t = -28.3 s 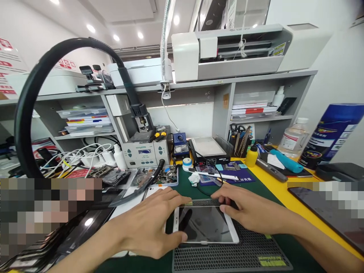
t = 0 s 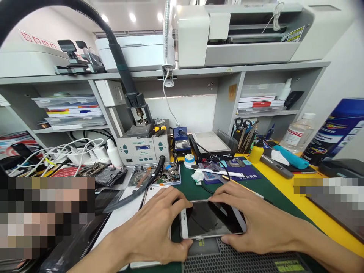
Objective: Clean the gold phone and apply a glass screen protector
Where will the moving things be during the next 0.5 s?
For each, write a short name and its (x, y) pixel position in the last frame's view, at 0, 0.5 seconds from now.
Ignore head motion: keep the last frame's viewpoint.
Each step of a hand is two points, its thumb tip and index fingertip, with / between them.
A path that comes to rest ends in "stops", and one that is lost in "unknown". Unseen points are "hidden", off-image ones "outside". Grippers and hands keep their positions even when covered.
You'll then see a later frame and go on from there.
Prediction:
right hand: (228, 240)/(209, 204) (243, 244)/(220, 200)

